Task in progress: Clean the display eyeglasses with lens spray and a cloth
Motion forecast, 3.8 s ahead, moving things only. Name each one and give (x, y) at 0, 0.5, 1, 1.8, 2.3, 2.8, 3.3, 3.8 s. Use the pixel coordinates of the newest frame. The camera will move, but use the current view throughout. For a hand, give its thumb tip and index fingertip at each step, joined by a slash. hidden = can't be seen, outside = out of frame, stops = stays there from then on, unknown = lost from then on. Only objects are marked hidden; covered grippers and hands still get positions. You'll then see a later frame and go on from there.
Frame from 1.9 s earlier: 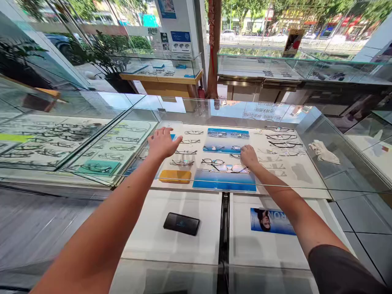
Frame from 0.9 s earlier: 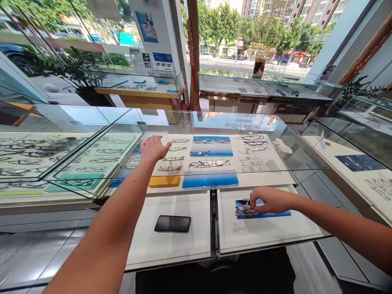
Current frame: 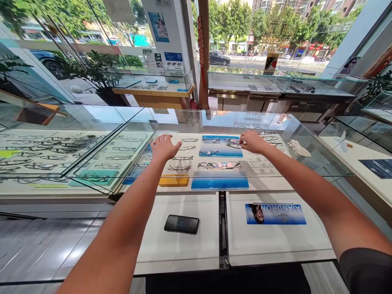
dark-framed eyeglasses: (235, 145) (236, 145) (242, 148) stops
thin metal-framed eyeglasses: (231, 140) (231, 140) (231, 140) (231, 140) (233, 148) (236, 156) (251, 204) (242, 133)
right hand: (242, 144)/(241, 147) (242, 147)/(243, 148) (242, 187)/(236, 194) unknown

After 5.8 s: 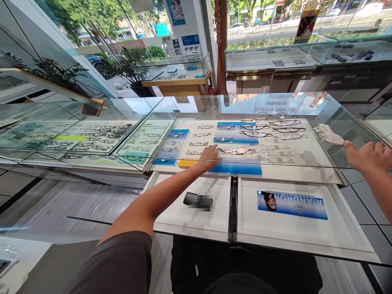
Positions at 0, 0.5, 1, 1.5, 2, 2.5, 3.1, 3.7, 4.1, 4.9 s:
round black-framed eyeglasses: (225, 150) (225, 150) (225, 150) (225, 146) (225, 145) (220, 161) (229, 143) (226, 131) (223, 132) (220, 134)
left hand: (220, 159)/(221, 154) (219, 154)/(223, 147) (222, 152)/(223, 145) (224, 148)/(224, 143) (223, 147)/(223, 143) (217, 163)/(217, 163) (221, 146)/(220, 146) (222, 133)/(221, 132) (221, 127)/(218, 129) (228, 151)/(226, 143)

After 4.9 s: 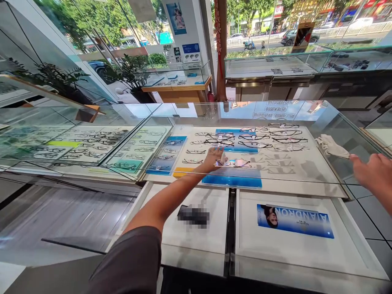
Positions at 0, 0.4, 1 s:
thin-rimmed eyeglasses: (225, 135) (225, 143) (225, 153)

